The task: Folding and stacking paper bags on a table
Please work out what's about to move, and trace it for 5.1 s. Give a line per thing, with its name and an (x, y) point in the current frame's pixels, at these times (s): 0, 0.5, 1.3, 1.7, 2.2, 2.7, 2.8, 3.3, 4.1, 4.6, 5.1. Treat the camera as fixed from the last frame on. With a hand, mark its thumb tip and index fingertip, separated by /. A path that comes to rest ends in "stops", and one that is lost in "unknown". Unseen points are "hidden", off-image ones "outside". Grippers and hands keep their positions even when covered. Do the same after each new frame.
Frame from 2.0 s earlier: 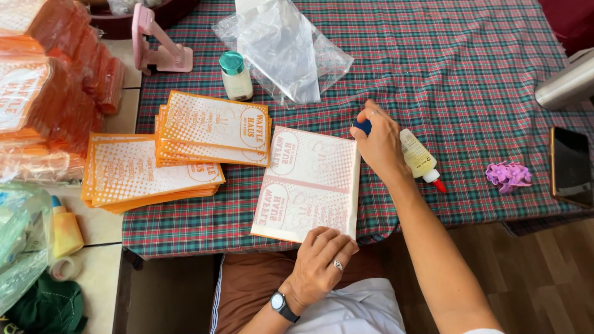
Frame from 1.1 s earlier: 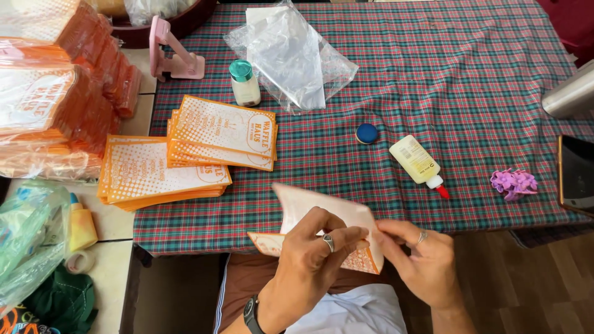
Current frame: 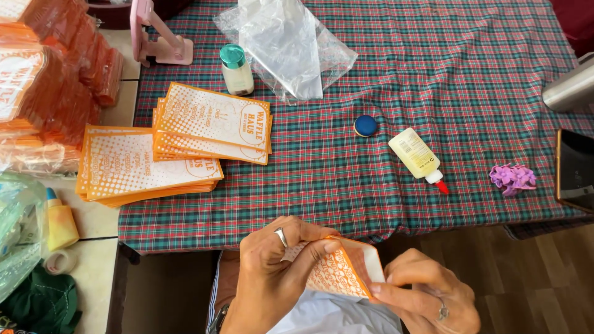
orange and white Waffle Haus paper bag: (334, 269) (330, 260) (326, 254) (324, 244) (331, 249) (352, 201) (355, 166) (321, 173) (322, 184) stops
left hand: (337, 243)/(331, 240) (325, 234)/(321, 236) (322, 224)/(319, 225) (312, 221)/(306, 223) (326, 224)/(322, 224) (341, 180)/(339, 176) (334, 176)/(340, 172) (299, 222)/(303, 218) (304, 235)/(305, 230) (301, 229)/(304, 230) (301, 227)/(305, 227)
right hand: (371, 299)/(374, 286) (367, 274)/(370, 266) (362, 251)/(365, 234) (367, 245)/(370, 236) (371, 243)/(373, 242) (400, 198)/(404, 193) (415, 181)/(418, 179) (355, 219)/(346, 217) (351, 232)/(343, 227) (349, 236)/(343, 227) (346, 231)/(342, 226)

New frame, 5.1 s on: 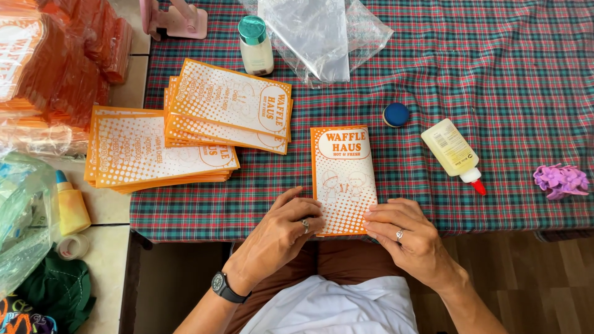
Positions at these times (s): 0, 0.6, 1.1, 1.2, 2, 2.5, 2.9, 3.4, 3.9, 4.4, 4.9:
blue round lid: (396, 114) (396, 114) (368, 214) (358, 227) (374, 174) (370, 145) (348, 168) (320, 156) (340, 223) (361, 229) (372, 158)
left hand: (320, 227)/(324, 226) (325, 220)/(319, 226) (317, 227)/(335, 220) (318, 227)/(335, 221) (319, 230)/(353, 224) (316, 217)/(334, 194) (325, 222)/(328, 221) (322, 222)/(328, 219) (317, 219)/(325, 213) (321, 221)/(327, 215) (322, 229)/(343, 226)
right hand: (368, 232)/(364, 227) (389, 156)/(390, 150) (357, 218)/(358, 199) (350, 234)/(352, 216) (359, 180)/(365, 165) (355, 149)/(362, 129) (338, 174)/(339, 158) (310, 160)/(312, 144) (339, 227)/(339, 211) (356, 236)/(359, 219) (360, 166)/(363, 149)

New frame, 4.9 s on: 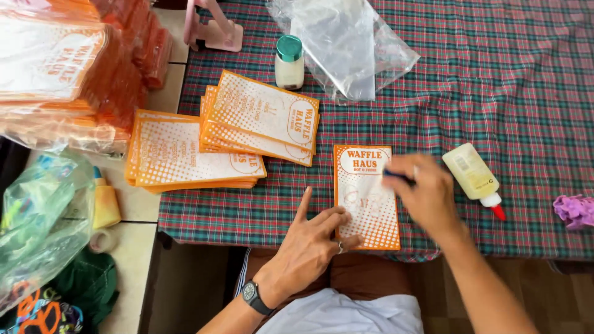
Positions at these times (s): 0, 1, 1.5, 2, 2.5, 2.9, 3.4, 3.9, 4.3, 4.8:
blue round lid: (397, 176) (416, 140) stops
orange and white Waffle Haus paper bag: (366, 197) (381, 250) (378, 274) (361, 259) (227, 243) (301, 265) (302, 255) (272, 252) (339, 267) (226, 242)
orange and white Waffle Haus paper bag: hidden hidden hidden hidden (369, 222) (385, 219) (385, 219) hidden hidden hidden
orange and white Waffle Haus paper bag: hidden hidden hidden hidden hidden hidden (395, 244) (369, 212) (338, 182) hidden
left hand: (344, 242)/(364, 242) (343, 242)/(348, 237) (315, 248)/(333, 243) (311, 237)/(302, 245) (165, 235)/(165, 240) (241, 235)/(241, 245) (246, 229)/(249, 237) (213, 231)/(204, 256) (275, 237)/(277, 241) (164, 233)/(157, 254)
right hand: (382, 184)/(387, 167) (451, 226)/(456, 156) (418, 240)/(397, 213) (412, 231)/(420, 215) (428, 205)/(430, 197) (398, 239)/(389, 216) (412, 220)/(419, 207) (404, 226)/(392, 214) (396, 234)/(397, 213) (419, 213)/(398, 215)

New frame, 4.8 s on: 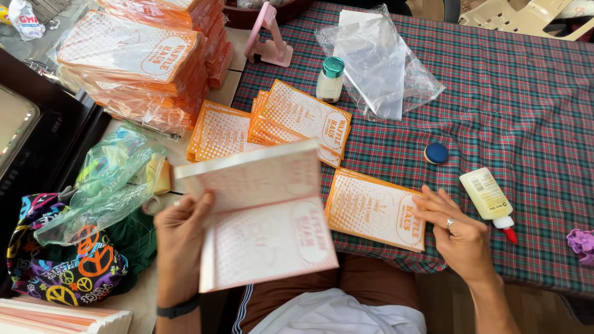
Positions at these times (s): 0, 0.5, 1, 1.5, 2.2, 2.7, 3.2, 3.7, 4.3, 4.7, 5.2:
orange and white Waffle Haus paper bag: (262, 215) (361, 253) (242, 191) (420, 195) (388, 192) (382, 218) (353, 227) (328, 250) (130, 286) outside outside
orange and white Waffle Haus paper bag: (376, 211) (356, 177) hidden hidden hidden hidden hidden hidden hidden hidden hidden
small stack of folded paper bags: hidden hidden (387, 217) (369, 202) stops
left hand: (213, 198)/(206, 214) (307, 215)/(312, 213) (186, 184)/(194, 180) (360, 165)/(360, 157) (318, 170)/(312, 186) (324, 192)/(321, 200) (306, 223)/(294, 177) (281, 242)/(278, 218) outside outside outside
right hand: (434, 216)/(415, 214) (412, 230)/(421, 205) (445, 220)/(433, 220) (356, 215)/(358, 208) (394, 224)/(389, 214) (460, 216)/(422, 206) (408, 227)/(411, 193) (385, 241)/(397, 198) (235, 264)/(240, 207) (61, 331)/(61, 269) outside

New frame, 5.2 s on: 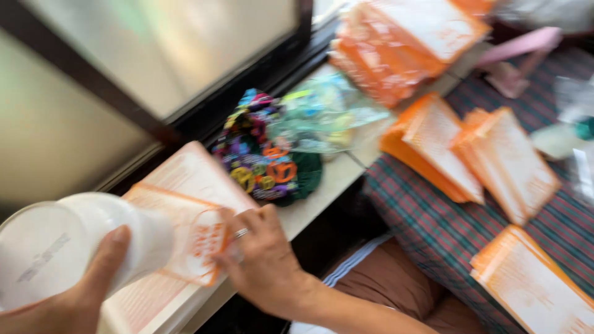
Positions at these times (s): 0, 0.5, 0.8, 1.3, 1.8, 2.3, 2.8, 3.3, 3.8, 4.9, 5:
orange and white Waffle Haus paper bag: (181, 232) (264, 235) (264, 235) (264, 235) hidden hidden hidden hidden hidden hidden hidden
small stack of folded paper bags: (534, 283) (534, 283) (534, 283) (526, 288) (529, 309) (585, 297) (492, 169) (543, 166) hidden hidden hidden
fanned stack of orange paper bags: (506, 162) (506, 162) (506, 162) (506, 162) (506, 162) (506, 162) (506, 162) (543, 167) (446, 144) hidden hidden
thick stack of orange paper bags: (432, 148) (432, 148) (432, 148) (432, 148) (432, 148) (432, 148) (432, 148) (432, 148) (441, 151) (521, 163) (583, 190)
white plastic jar: (84, 249) (142, 239) (186, 231) hidden hidden hidden hidden hidden hidden hidden hidden
left hand: (118, 230)/(85, 225) (392, 244)/(362, 237) (588, 321)/(579, 323) outside (476, 306)/(589, 287) outside (566, 101)/(479, 89) (554, 140)/(591, 67) (427, 158)/(388, 150) (512, 206)/(450, 142) (553, 230)/(511, 144)
right hand: (213, 258)/(220, 210) (490, 256)/(506, 236) outside outside/(581, 293) (558, 324)/(576, 290) outside (520, 193)/(544, 170) (556, 184)/outside (452, 148)/(453, 115) (495, 187)/(515, 154) (527, 225)/(556, 195)

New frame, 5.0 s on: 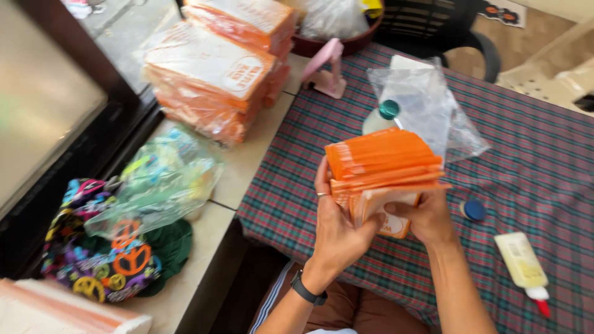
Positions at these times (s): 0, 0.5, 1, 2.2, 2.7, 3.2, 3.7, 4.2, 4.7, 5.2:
thick stack of orange paper bags: (385, 176) (460, 238) (483, 236) (478, 250) (480, 250) (463, 253) (468, 245) (438, 258) (432, 243) (430, 258)
left hand: (381, 217)/(325, 156) (455, 273)/(412, 188) (454, 273)/(410, 187) (455, 280)/(427, 203) (451, 269)/(434, 217) (433, 266)/(409, 213) (430, 260)/(411, 208) (427, 286)/(407, 207) (409, 243)/(395, 227) (399, 269)/(386, 237)
right hand: (379, 210)/(388, 177) (429, 290)/(457, 252) outside/(579, 225) (571, 314)/(495, 209) (486, 304)/(509, 211) (468, 270)/(489, 228) (447, 292)/(503, 212) (427, 257)/(424, 245) (436, 258)/(444, 239) (430, 261)/(439, 232)

